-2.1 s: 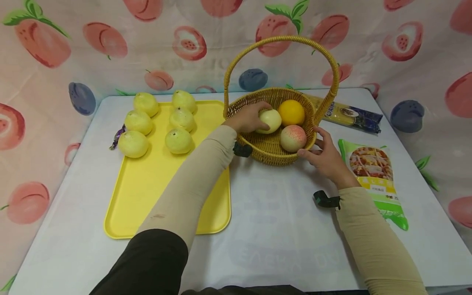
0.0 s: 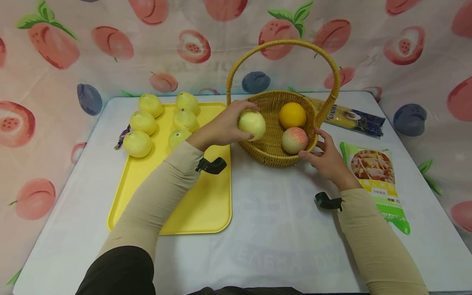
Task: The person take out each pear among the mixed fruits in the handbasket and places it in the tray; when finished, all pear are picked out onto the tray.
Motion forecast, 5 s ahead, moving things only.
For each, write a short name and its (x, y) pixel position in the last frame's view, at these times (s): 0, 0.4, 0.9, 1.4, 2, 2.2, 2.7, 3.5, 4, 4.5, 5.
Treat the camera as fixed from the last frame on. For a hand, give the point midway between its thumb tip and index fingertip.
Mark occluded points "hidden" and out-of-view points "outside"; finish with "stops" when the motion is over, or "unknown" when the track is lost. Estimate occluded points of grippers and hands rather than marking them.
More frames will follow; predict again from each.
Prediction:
pale yellow pear: (252, 125) (238, 125) (206, 127) (173, 133) (152, 142) (149, 144) (152, 147) (160, 149) (161, 147) (162, 144) (163, 142)
left hand: (257, 123) (243, 122) (211, 123) (178, 128) (159, 138) (156, 140) (158, 143) (164, 145) (165, 142) (165, 139) (164, 135)

